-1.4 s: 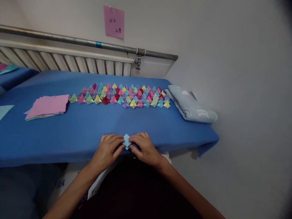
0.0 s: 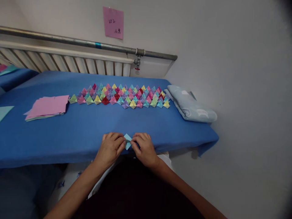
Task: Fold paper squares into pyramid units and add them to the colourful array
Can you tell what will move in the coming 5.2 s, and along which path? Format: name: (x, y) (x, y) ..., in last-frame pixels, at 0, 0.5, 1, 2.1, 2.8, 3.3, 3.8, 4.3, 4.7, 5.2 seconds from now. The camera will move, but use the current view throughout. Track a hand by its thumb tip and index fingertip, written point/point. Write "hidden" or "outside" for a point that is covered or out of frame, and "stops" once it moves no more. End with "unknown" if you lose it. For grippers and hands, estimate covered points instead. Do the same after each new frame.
light blue folded origami paper: (128, 142) (127, 141) (127, 141) (126, 142) (128, 142) (127, 141) (127, 142) (129, 133) (130, 136) (129, 138)
left hand: (125, 141)/(127, 141) (124, 137)/(124, 139) (124, 137)/(121, 140) (120, 138)/(120, 138) (119, 148)/(128, 141) (116, 150)/(126, 142) (125, 139)/(131, 136) (128, 133)/(122, 134) (129, 136)/(128, 133) (124, 137)/(127, 138)
right hand: (131, 140)/(131, 143) (132, 137)/(132, 141) (132, 137)/(133, 141) (131, 137)/(134, 141) (133, 138)/(134, 138) (134, 138)/(135, 138) (135, 138)/(135, 137) (134, 137)/(134, 133) (132, 139)/(136, 146) (134, 138)/(130, 136)

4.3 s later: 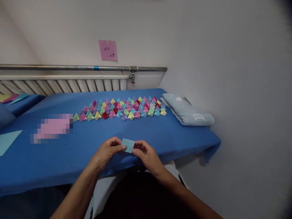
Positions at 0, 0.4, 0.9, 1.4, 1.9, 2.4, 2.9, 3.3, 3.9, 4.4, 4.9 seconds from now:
light blue folded origami paper: (128, 145) (129, 149) (129, 151) (129, 154) (129, 154) (129, 153) stops
left hand: (126, 146)/(122, 147) (127, 149)/(127, 146) (123, 150)/(127, 151) (123, 158)/(128, 158) (124, 159)/(130, 154) (126, 157)/(129, 153) (123, 154)/(124, 154) (123, 151)/(123, 154) (124, 150)/(122, 153) (124, 149)/(121, 153) (122, 151)/(119, 154)
right hand: (133, 149)/(133, 145) (132, 152)/(135, 158) (134, 150)/(130, 149) (135, 157)/(129, 152) (132, 161)/(130, 155) (133, 156)/(131, 156) (133, 151)/(133, 154) stops

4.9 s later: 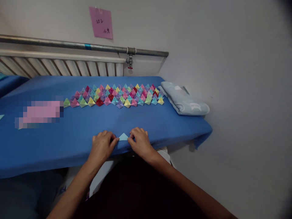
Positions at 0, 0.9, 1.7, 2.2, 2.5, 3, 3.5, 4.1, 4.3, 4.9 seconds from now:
light blue folded origami paper: (123, 137) (125, 137) (125, 138) (124, 138) (124, 136) (127, 137) (125, 137) (127, 135) stops
left hand: (117, 137)/(114, 140) (121, 145)/(126, 139) (117, 148)/(126, 139) (114, 149)/(122, 139) (114, 148)/(122, 140) (123, 140)/(125, 139) (124, 138)/(127, 135) (125, 135)/(127, 135) (126, 135)/(127, 135) (127, 134)/(131, 132)
right hand: (131, 136)/(131, 139) (130, 136)/(131, 138) (131, 138)/(133, 138) (131, 138)/(133, 138) (131, 138)/(133, 138) (135, 135)/(134, 135) (135, 136)/(134, 135) (134, 136)/(133, 135) (132, 135)/(132, 133) (133, 134)/(130, 131)

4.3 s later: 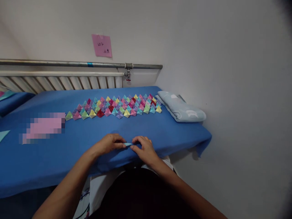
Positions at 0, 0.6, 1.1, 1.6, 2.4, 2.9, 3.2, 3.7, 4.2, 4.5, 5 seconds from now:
light blue folded origami paper: (128, 145) (129, 145) (129, 139) (130, 141) (132, 142) (132, 145) (132, 145) (131, 146) (129, 142) (133, 147) (134, 146)
left hand: (126, 145)/(126, 145) (127, 145)/(130, 142) (125, 141)/(128, 134) (125, 141)/(129, 138) (129, 143)/(133, 141) (130, 143)/(131, 141) (131, 143)/(131, 142) (128, 143)/(127, 141) (129, 145)/(125, 139) (133, 151)/(129, 142) (134, 149)/(134, 148)
right hand: (132, 146)/(132, 143) (133, 144)/(129, 141) (130, 140)/(129, 137) (132, 140)/(129, 136) (134, 142)/(130, 140) (133, 142)/(130, 142) (133, 142)/(131, 140) (135, 144)/(129, 142) (137, 142)/(133, 139) (133, 144)/(133, 145) (135, 143)/(133, 144)

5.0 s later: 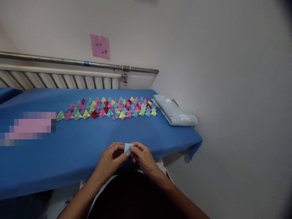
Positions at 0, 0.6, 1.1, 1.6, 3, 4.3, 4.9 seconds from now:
light blue folded origami paper: (129, 148) (128, 152) (126, 155) (127, 162) (128, 155) (124, 157) (123, 152)
left hand: (128, 152)/(128, 151) (126, 153)/(125, 155) (126, 155)/(120, 154) (127, 160)/(119, 168) (128, 157)/(121, 163) (123, 154)/(120, 163) (122, 150)/(117, 160)
right hand: (130, 146)/(128, 147) (127, 150)/(127, 153) (125, 152)/(128, 157) (125, 153)/(128, 159) (128, 149)/(132, 157) (126, 153)/(130, 159) (127, 154)/(129, 158)

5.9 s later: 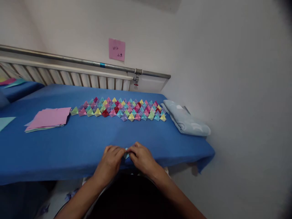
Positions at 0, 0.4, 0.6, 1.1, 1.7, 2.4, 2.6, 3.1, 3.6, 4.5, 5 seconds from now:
left hand: (119, 154)/(127, 153) (121, 157)/(128, 158) (123, 157)/(128, 155) (124, 157)/(127, 155) (125, 154)/(126, 155) (125, 151)/(123, 154) (124, 150)/(122, 154) (124, 149)/(122, 154) (123, 150)/(120, 152) (122, 153)/(117, 155) (121, 154)/(116, 153)
right hand: (130, 152)/(125, 153) (131, 159)/(127, 157) (131, 159)/(127, 155) (130, 157)/(127, 155) (129, 155)/(128, 156) (130, 150)/(131, 154) (129, 150)/(131, 154) (130, 149)/(132, 153) (128, 150)/(132, 152) stops

